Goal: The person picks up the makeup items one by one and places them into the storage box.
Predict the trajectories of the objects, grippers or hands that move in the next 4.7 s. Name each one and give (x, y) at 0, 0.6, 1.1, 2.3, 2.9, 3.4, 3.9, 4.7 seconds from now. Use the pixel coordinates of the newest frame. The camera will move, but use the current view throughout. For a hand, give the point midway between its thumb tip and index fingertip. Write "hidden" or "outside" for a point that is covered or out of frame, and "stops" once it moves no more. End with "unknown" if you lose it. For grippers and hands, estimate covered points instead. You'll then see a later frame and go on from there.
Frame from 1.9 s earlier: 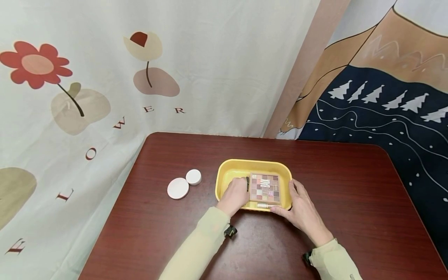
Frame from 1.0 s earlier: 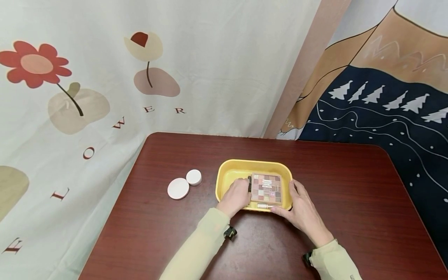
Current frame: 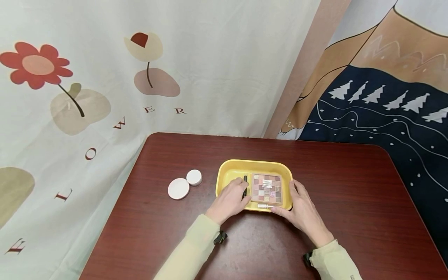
left hand: (242, 193) (240, 191) (234, 191) (204, 176) (198, 175) (196, 176) stops

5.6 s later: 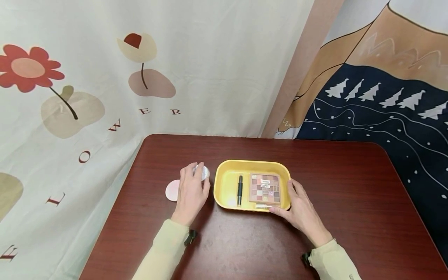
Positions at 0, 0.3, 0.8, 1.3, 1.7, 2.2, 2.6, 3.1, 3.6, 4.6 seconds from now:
small white round jar: (202, 173) (206, 173) (210, 173) (217, 175) (221, 176) (224, 177) (225, 177) (226, 178) (228, 179) (231, 179)
left hand: (199, 170) (203, 171) (208, 172) (215, 175) (219, 174) (222, 176) (224, 177) (224, 178) (226, 180) (228, 181)

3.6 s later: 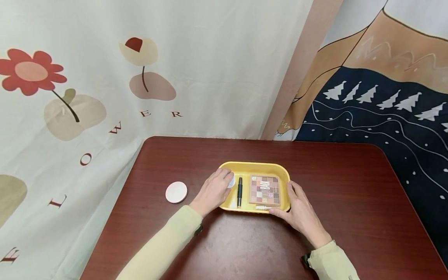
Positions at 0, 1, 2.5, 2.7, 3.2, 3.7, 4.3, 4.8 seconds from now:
left hand: (226, 182) (228, 183) (230, 181) (229, 181) (221, 180) (209, 180) (195, 183) (185, 186)

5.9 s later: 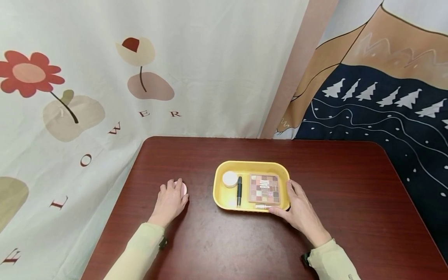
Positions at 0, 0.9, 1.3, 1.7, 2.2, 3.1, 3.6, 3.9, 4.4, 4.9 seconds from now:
pale pink round compact: (176, 191) (179, 191) (183, 190) (187, 188) (191, 186) (204, 184) (216, 184) (224, 185) (230, 186) (231, 187)
left hand: (177, 187) (178, 188) (182, 186) (186, 185) (190, 184) (204, 182) (217, 182) (223, 184) (230, 186) (231, 187)

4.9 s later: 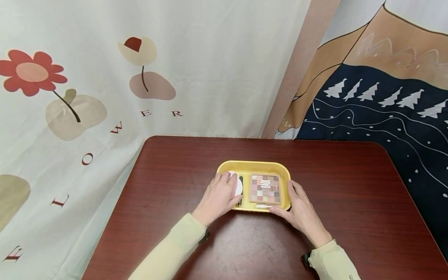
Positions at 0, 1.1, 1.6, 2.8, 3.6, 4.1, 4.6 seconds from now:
left hand: (232, 186) (230, 191) (230, 193) (231, 196) stops

